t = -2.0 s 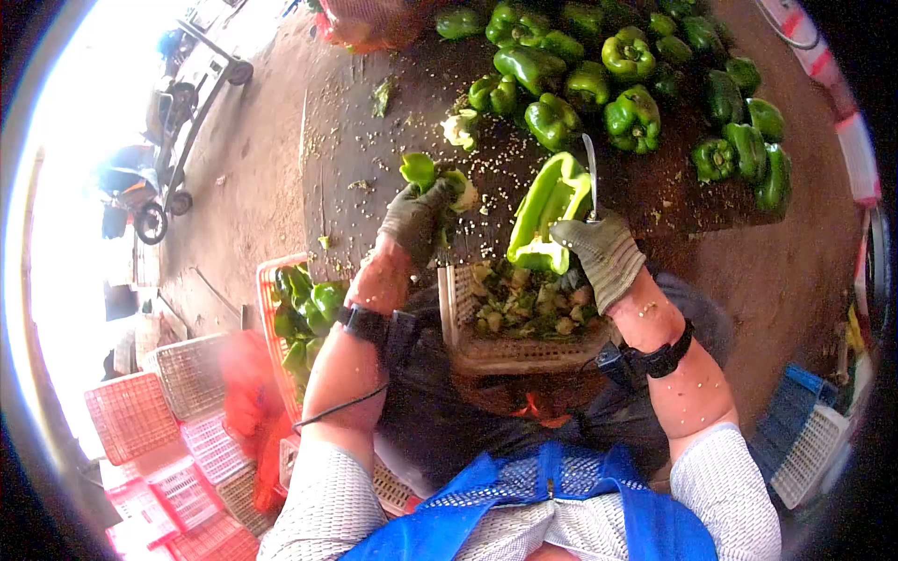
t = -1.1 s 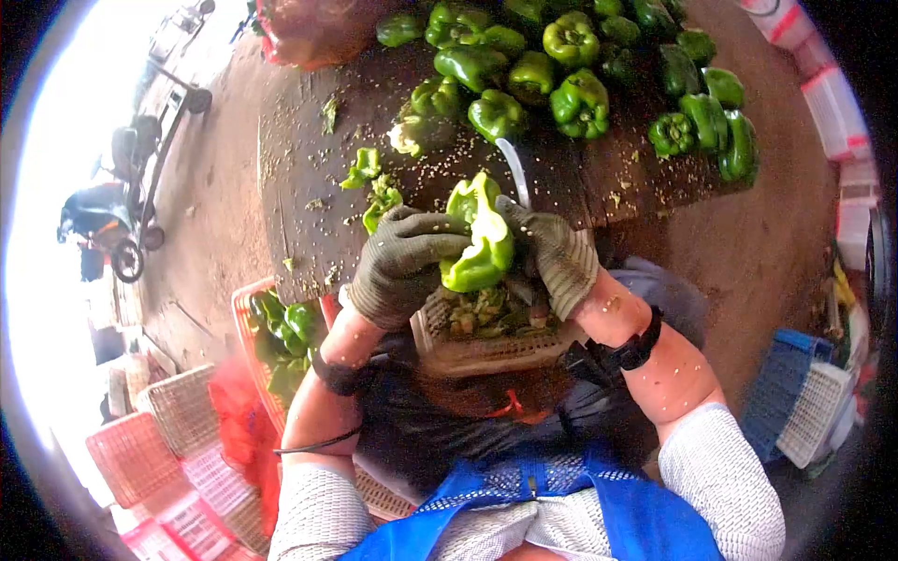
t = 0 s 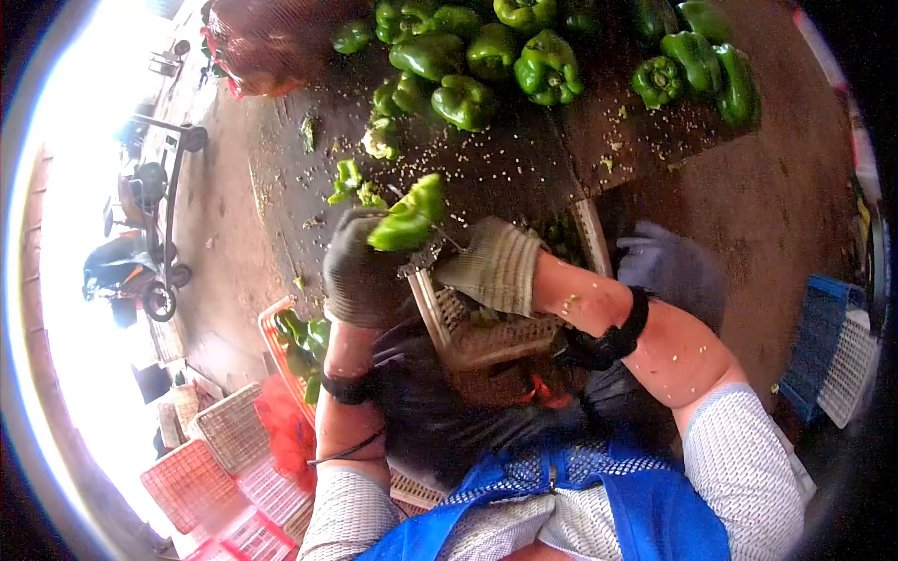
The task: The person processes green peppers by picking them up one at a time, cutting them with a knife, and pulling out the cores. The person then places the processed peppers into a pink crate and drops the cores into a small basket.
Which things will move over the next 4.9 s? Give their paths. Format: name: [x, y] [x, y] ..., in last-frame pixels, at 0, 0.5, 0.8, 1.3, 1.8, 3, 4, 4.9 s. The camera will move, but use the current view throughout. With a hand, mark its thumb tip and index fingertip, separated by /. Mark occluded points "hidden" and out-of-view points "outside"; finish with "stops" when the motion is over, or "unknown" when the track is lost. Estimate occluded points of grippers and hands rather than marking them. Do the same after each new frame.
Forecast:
curved knife: [441, 231] [454, 219] [459, 213] [447, 154] [479, 133] [381, 397] [458, 248] [483, 218]
long green pepper half: [408, 215] [365, 199] [293, 208] [264, 246] [395, 253] [328, 553] hidden hidden
green pepper strip: hidden [411, 193] [454, 166] [443, 169] hidden hidden hidden hidden
pepper core with green flesh: [370, 198] [370, 198] [370, 198] [370, 198] [370, 198] [370, 198] [370, 198] [462, 257]
left hand: [414, 240]/[391, 222] [337, 201]/[360, 201] [281, 213]/[291, 213] [275, 254]/[269, 235] [396, 248]/[404, 233] [329, 554]/[320, 549] [296, 329]/[291, 308] [441, 307]/[444, 258]
right hand: [421, 270]/[409, 262] [447, 269]/[448, 263] [477, 268]/[490, 266] [443, 199]/[469, 174] [483, 192]/[497, 193] [408, 430]/[390, 388] [450, 304]/[441, 292] [457, 286]/[455, 267]

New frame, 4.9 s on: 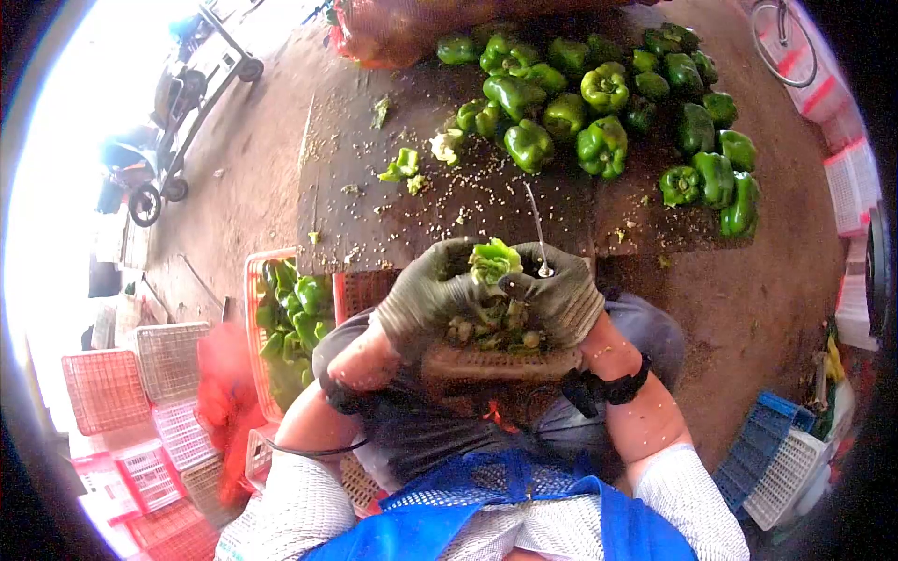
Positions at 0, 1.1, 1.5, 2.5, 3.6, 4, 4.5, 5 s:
curved knife: [537, 230] [494, 253] [494, 261] [486, 273] [556, 246] [529, 264] [503, 263] [554, 253]
small green pepper piece: [400, 165] [400, 165] [400, 165] [272, 273] hidden hidden hidden hidden
left hand: [494, 278]/[493, 250] [262, 326]/[264, 321] [338, 198]/[343, 175] [283, 285]/[269, 261] [395, 232]/[354, 200] [380, 123]/[362, 105] [450, 223]/[460, 206] [524, 282]/[535, 247]
right hand: [500, 273]/[499, 260] [482, 305]/[481, 301] [488, 297]/[489, 284] [488, 306]/[496, 295] [538, 288]/[540, 282] [514, 291]/[517, 278] [501, 292]/[510, 287] [552, 292]/[555, 281]

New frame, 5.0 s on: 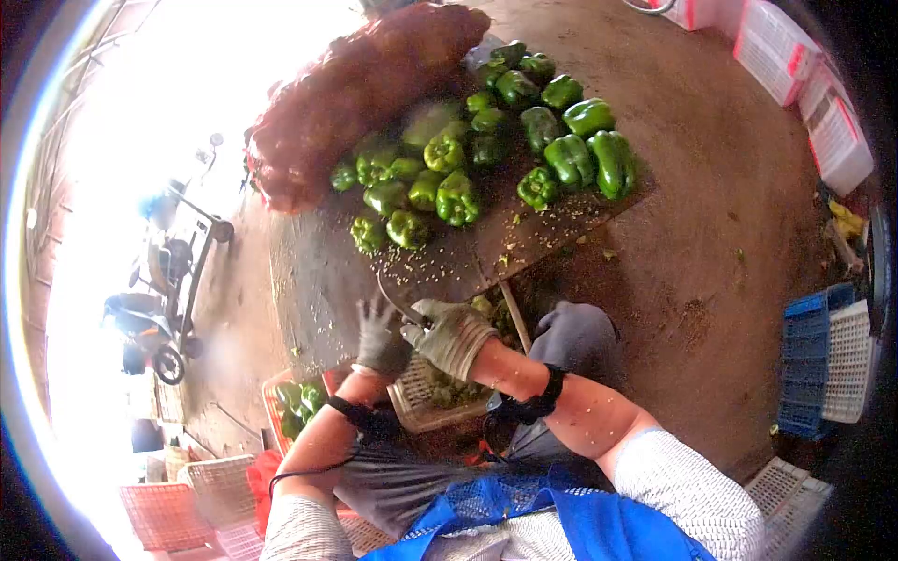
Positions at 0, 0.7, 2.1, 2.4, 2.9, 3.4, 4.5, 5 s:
curved knife: [397, 302] [474, 235] [384, 326] [387, 325] [392, 323] [418, 290] [446, 264] [429, 282]
large green bell pepper: [457, 198] [476, 212] [352, 297] [323, 306] [382, 334] [404, 322] [421, 291] [407, 311]
green pepper half with core: hidden hidden hidden hidden hidden [347, 405] [294, 279] [349, 219]
left hand: [425, 331]/[423, 302] [487, 242]/[482, 205] [320, 285]/[328, 274] [305, 293]/[308, 286] [377, 333]/[374, 306] [352, 326]/[364, 298] [307, 284]/[295, 268] [323, 311]/[322, 295]
right hand: [404, 328]/[413, 320] [451, 269]/[450, 264] [380, 362]/[379, 358] [405, 358]/[404, 352] [381, 359]/[379, 325] [405, 332]/[406, 313] [414, 307]/[427, 291] [417, 325]/[426, 328]

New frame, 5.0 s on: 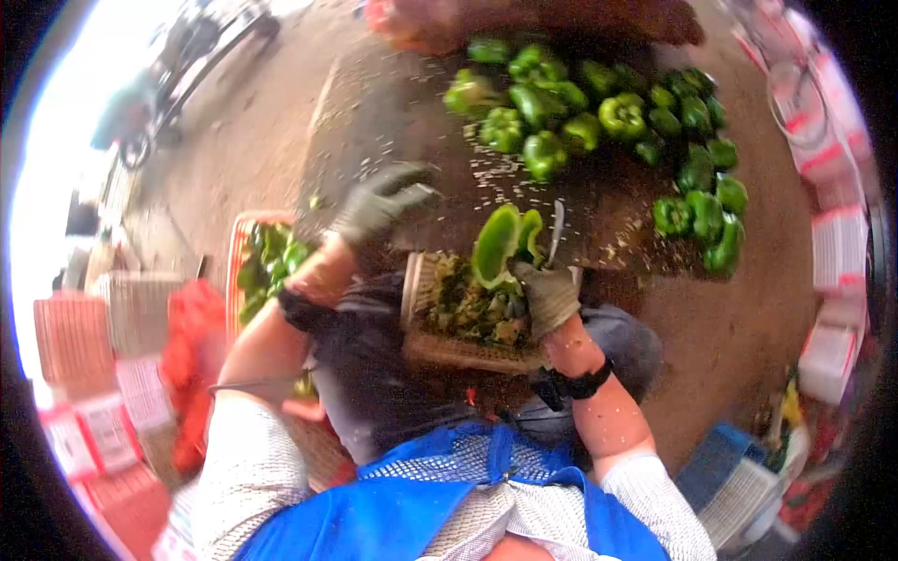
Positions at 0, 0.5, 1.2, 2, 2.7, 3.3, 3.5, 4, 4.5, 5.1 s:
curved knife: [556, 234] [425, 303] [471, 252] [543, 239] [560, 249] [534, 257] [525, 249] [547, 247] [589, 225] [511, 256]
large green bell pepper: [507, 244] [258, 318] hidden hidden hidden hidden hidden hidden hidden hidden
green pepper half with core: [473, 94] [473, 94] [473, 94] [473, 94] [449, 119] [510, 263] [503, 270] [524, 264] [542, 240] [292, 240]
left hand: [429, 196]/[430, 171] [245, 315]/[248, 304] [307, 257]/[312, 235] [452, 128]/[476, 114] [467, 132]/[468, 127] [502, 298]/[505, 283] [501, 311]/[505, 298] [531, 282]/[532, 279] [498, 325]/[513, 282] [294, 249]/[288, 230]
right hand: [516, 269]/[518, 274] [384, 356]/[394, 330] [433, 291]/[441, 284] [505, 267]/[503, 255] [535, 278]/[539, 257] [493, 302]/[506, 259] [493, 300]/[491, 277] [507, 285]/[505, 264] [559, 251]/[545, 249] [471, 287]/[475, 254]

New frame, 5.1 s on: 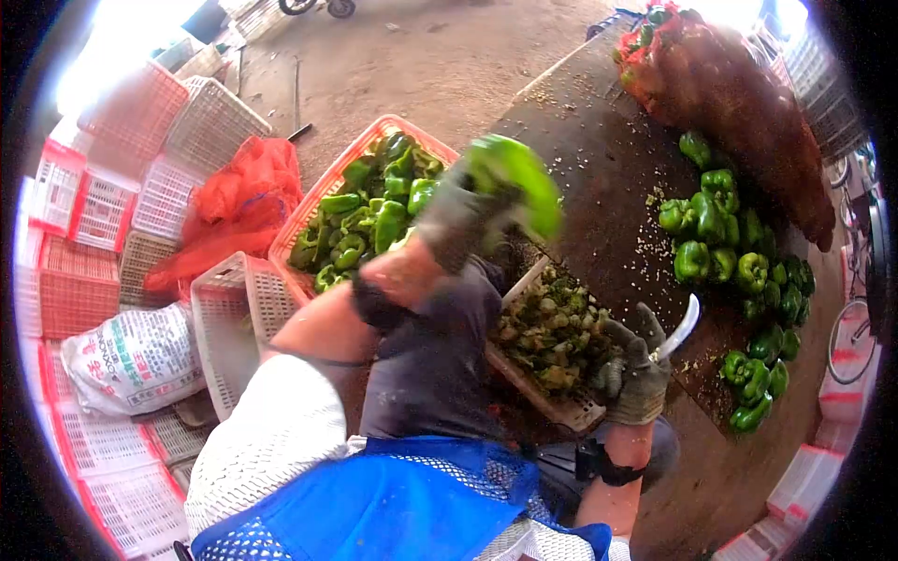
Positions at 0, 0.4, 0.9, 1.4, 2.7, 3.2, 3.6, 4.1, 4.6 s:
curved knife: [678, 330] [659, 339] [642, 300] [681, 291] [690, 348] [673, 330] [655, 327] [651, 311] hidden
small green bell pepper: hidden hidden hidden hidden [616, 193] [606, 204] [675, 274] [677, 295] [644, 226]
left hand: [522, 194]/[515, 170] [432, 178]/[427, 163] [452, 203]/[448, 174] [442, 200]/[445, 180] [625, 206]/[630, 168] [615, 217]/[612, 206] [679, 308]/[676, 248] [680, 325]/[680, 264] [641, 193]/[654, 215]
right hand: [641, 334]/[642, 309] [624, 341]/[622, 329] [610, 302]/[607, 297] [646, 292]/[639, 282] [664, 352]/[662, 339] [640, 340]/[639, 327] [629, 345]/[631, 327] [622, 338]/[618, 324] [577, 334]/[575, 323]

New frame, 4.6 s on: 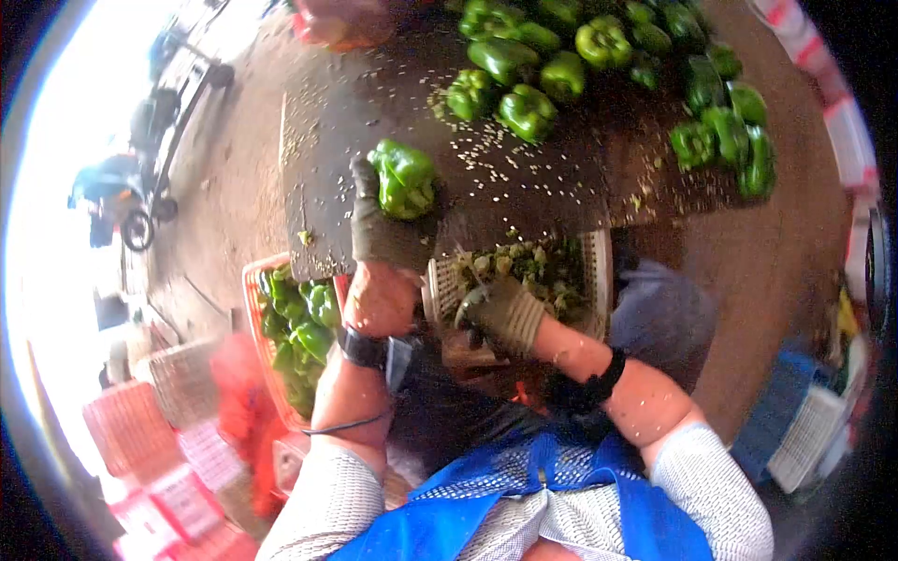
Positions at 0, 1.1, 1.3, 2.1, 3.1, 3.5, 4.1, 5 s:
curved knife: hidden [520, 214] [546, 205] [546, 198] [536, 212] [556, 208] [540, 246] [476, 300]
small green bell pepper: [403, 178] [497, 238] [522, 230] [511, 218] [516, 239] [519, 252] [497, 298] hidden
left hand: [361, 164]/[402, 156] [479, 197]/[501, 208] [523, 224]/[513, 198] [498, 219]/[482, 164] [505, 277]/[505, 268] [477, 297]/[475, 291] [472, 365]/[469, 352] [328, 324]/[325, 319]
right hand: [469, 313]/[462, 303] [502, 264]/[511, 241] [506, 244]/[517, 225] [504, 246]/[507, 216] [511, 263]/[518, 249] [520, 276]/[529, 265] [516, 294]/[508, 277] [448, 342]/[443, 331]

